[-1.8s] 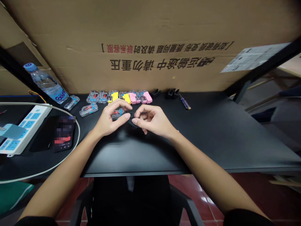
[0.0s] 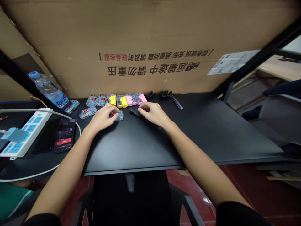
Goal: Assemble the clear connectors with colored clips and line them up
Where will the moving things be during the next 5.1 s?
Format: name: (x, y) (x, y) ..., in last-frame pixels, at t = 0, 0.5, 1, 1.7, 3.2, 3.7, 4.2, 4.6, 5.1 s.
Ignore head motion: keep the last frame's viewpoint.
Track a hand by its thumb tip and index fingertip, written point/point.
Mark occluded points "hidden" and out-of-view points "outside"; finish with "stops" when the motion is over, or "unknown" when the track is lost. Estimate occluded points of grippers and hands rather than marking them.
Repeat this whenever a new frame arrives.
black plastic clip: (135, 112) (134, 111) (132, 110) (134, 110) (129, 110) (128, 111) (128, 111) (132, 104) (129, 106)
clear connector with blue and red parts: (118, 116) (119, 117) (119, 115) (118, 115) (123, 112) (122, 110) (122, 110) (125, 102) (124, 101)
left hand: (117, 115)/(118, 114) (118, 115)/(120, 115) (119, 114)/(120, 114) (122, 119)/(122, 114) (125, 110)/(123, 106) (122, 108)/(121, 104) (124, 108)/(125, 106) (124, 108)/(124, 110) (122, 109)/(120, 118)
right hand: (139, 110)/(138, 110) (136, 114)/(134, 109) (134, 114)/(132, 109) (134, 113)/(130, 107) (128, 110)/(129, 115) (127, 111)/(128, 116) (127, 111)/(127, 116) (132, 107)/(133, 107) (130, 110)/(131, 112)

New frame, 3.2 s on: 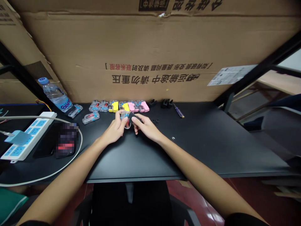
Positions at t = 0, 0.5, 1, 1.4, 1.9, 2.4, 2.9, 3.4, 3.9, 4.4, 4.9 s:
black plastic clip: (131, 117) (130, 118) (130, 118) (134, 111) (132, 113) (150, 106) (147, 108) (136, 109) (131, 113) (139, 106) (139, 104)
clear connector with blue and red parts: (126, 119) (124, 117) (125, 117) (128, 109) (127, 109) (144, 104) (141, 106) (127, 107) (127, 108) (135, 104) (135, 103)
clear connector with blue and red parts: (91, 117) (91, 117) (91, 117) (91, 117) (91, 117) (91, 117) (91, 117) (91, 117) (91, 117) (91, 117) (109, 121)
left hand: (128, 117)/(126, 113) (125, 115)/(124, 110) (127, 115)/(128, 113) (127, 115)/(126, 116) (125, 116)/(122, 125) (103, 114)/(98, 119) (125, 124)/(123, 128) (123, 114)/(122, 119) (125, 116)/(122, 121) (126, 119)/(125, 123) (124, 121)/(124, 125)
right hand: (131, 118)/(132, 122) (130, 119)/(131, 123) (130, 118)/(129, 123) (134, 114)/(136, 115) (132, 118)/(133, 119) (151, 105)/(152, 104) (148, 107)/(149, 105) (137, 114)/(137, 108) (132, 117)/(132, 107) (138, 109)/(138, 112) (140, 103)/(143, 104)

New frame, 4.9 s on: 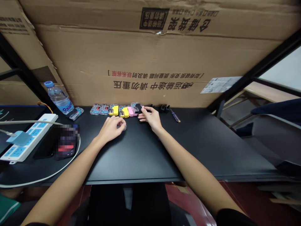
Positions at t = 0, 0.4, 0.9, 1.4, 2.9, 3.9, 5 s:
clear connector with blue and red parts: (110, 124) (123, 127) (123, 131) (125, 127) (123, 125) stops
black plastic clip: (151, 108) (151, 108) (152, 111) (156, 112) (123, 118) (128, 120) (129, 123)
left hand: (124, 124)/(124, 127) (122, 124)/(122, 127) (125, 125)/(124, 127) (126, 127)/(124, 127) (125, 119)/(125, 115) (128, 121)/(125, 118) (128, 125)/(128, 120)
right hand: (140, 107)/(142, 108) (158, 105)/(157, 107) (151, 112)/(148, 108) (155, 111)/(154, 107) (143, 123)/(142, 124) (130, 121)/(132, 120) (131, 124)/(130, 126)

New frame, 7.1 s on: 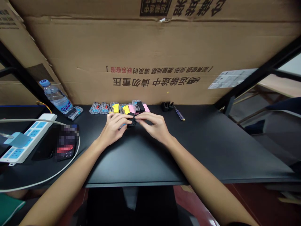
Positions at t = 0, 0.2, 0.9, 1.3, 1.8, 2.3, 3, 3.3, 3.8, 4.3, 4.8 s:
left hand: (126, 124)/(130, 124) (126, 123)/(130, 124) (127, 123)/(131, 123) (131, 125)/(132, 120) (132, 126)/(132, 120) (132, 126)/(133, 121) (131, 126)/(133, 121) (131, 126)/(132, 121) (133, 127)/(133, 121) (131, 128)/(134, 121) (128, 127)/(133, 122)

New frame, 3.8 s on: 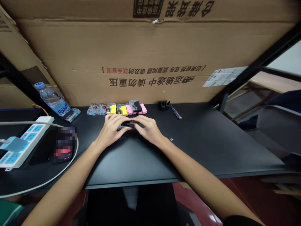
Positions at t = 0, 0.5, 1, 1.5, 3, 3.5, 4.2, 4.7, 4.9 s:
black plastic clip: (130, 124) (130, 125) (130, 126) (130, 125) (122, 115) (131, 119) (141, 118) (140, 121) (139, 120)
bunch of black plastic clips: (164, 105) (164, 105) (164, 105) (164, 105) (161, 108) (156, 111) stops
left hand: (130, 127)/(130, 121) (128, 128)/(131, 121) (126, 127)/(130, 122) (127, 126)/(130, 122) (125, 120)/(123, 118) (129, 122)/(130, 118) (124, 127)/(124, 121) (123, 128)/(125, 118) (124, 126)/(125, 114)
right hand: (133, 122)/(129, 121) (135, 122)/(130, 122) (136, 123)/(131, 124) (135, 123)/(130, 123) (154, 111)/(155, 106) (131, 121)/(127, 114) (136, 114)/(135, 116) (131, 122)/(130, 115) (132, 124)/(131, 114)

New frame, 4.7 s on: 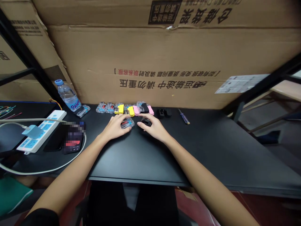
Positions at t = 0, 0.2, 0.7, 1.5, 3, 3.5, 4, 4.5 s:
clear connector with blue and red parts: (127, 124) (127, 121) (126, 118) (129, 118) (131, 119) (131, 113) stops
black plastic clip: (146, 122) (145, 121) (144, 121) (140, 119) (137, 120) (138, 115) (137, 113) (134, 120)
left hand: (130, 127)/(131, 118) (130, 125)/(132, 114) (125, 112)/(129, 113) (130, 114)/(131, 115) (134, 121)/(131, 121) (130, 115)/(129, 118) (130, 115)/(128, 119) (133, 118)/(128, 126)
right hand: (138, 123)/(137, 115) (138, 124)/(138, 115) (137, 125)/(137, 116) (141, 117)/(137, 118) (137, 119)/(134, 120) (142, 114)/(140, 115) (138, 117)/(138, 120) (134, 122)/(135, 130)

